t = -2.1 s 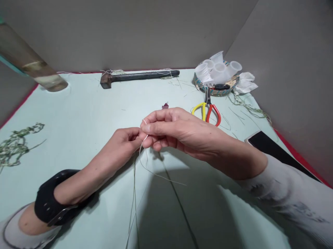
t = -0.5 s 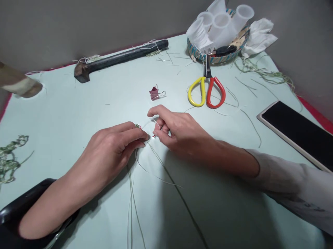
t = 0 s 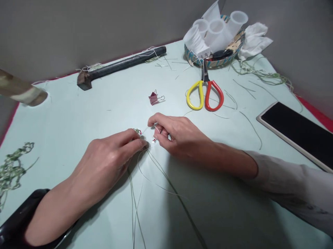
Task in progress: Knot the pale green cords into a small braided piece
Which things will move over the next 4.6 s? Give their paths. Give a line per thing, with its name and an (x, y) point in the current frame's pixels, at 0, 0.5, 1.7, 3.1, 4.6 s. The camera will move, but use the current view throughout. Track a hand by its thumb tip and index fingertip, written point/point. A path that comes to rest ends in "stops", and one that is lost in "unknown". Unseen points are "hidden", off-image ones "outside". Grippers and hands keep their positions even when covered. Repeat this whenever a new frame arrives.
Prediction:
pale green cords with knotted end: (146, 145) (148, 148) (150, 150) (139, 147) (152, 149)
left hand: (125, 148)/(145, 150) (135, 147)/(145, 150) (143, 144)/(146, 145) (109, 227)/(127, 211) (147, 154)/(151, 160)
right hand: (159, 133)/(149, 130) (159, 133)/(149, 129) (157, 146)/(156, 155) (166, 159)/(164, 162) (161, 151)/(164, 159)

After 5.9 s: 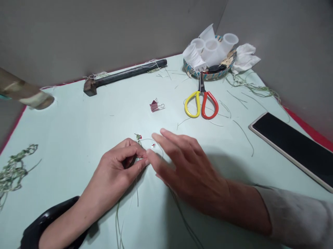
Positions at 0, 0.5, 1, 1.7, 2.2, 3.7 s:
pale green cords with knotted end: (142, 154) (142, 152) (140, 149) (139, 152) (141, 153) (140, 145)
left hand: (147, 156)/(147, 166) (130, 159)/(130, 164) (84, 124)/(75, 129) (85, 94)/(65, 98) (150, 219)/(168, 228) (140, 140)/(138, 148)
right hand: (163, 165)/(148, 154) (168, 215)/(155, 189) (170, 213)/(155, 188) (172, 218)/(157, 189) (186, 207)/(165, 195) (156, 150)/(146, 156)

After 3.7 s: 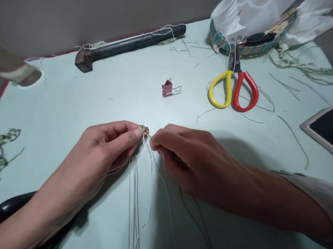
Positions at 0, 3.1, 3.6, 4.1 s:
right hand: (168, 149)/(154, 156) (172, 147)/(156, 156) (160, 147)/(157, 160) (161, 151)/(156, 163)

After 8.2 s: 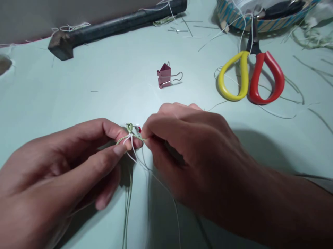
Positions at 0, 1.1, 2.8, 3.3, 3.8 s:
right hand: (150, 133)/(149, 159) (144, 167)/(139, 185) (152, 142)/(165, 181) (156, 176)/(142, 192) (160, 164)/(156, 177)

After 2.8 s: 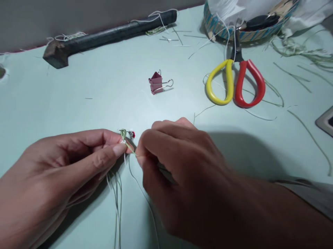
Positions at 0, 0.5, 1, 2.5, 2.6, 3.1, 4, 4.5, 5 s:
pale green cords with knotted end: (126, 147) (126, 149) (127, 150) (115, 173) (121, 168) (124, 165) (126, 163) (132, 161) (129, 161)
left hand: (116, 159)/(119, 149) (131, 162)/(117, 176) (133, 157)/(113, 174) (134, 168)/(113, 181) (135, 167)/(112, 183) (132, 170)/(126, 185) (122, 175)/(136, 166) (127, 171)/(141, 176) (120, 185)/(130, 185)
right hand: (144, 147)/(157, 183) (148, 180)/(136, 195) (153, 167)/(150, 180) (120, 176)/(108, 165) (120, 178)/(114, 167) (135, 166)/(131, 168) (152, 164)/(134, 153) (154, 168)/(129, 151) (158, 172)/(128, 146)

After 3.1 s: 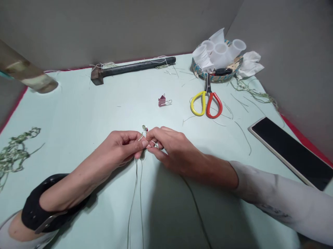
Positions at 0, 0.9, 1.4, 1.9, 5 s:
pale green cords with knotted end: (144, 143) (146, 141) (149, 141) (147, 141) (151, 133)
left hand: (150, 144)/(145, 153) (145, 147)/(151, 144) (148, 144)/(154, 148) (144, 151)/(147, 154) unknown
right hand: (149, 145)/(147, 147) (159, 143)/(150, 137) (160, 147)/(146, 137) (162, 148)/(147, 134) (188, 154)/(184, 155)

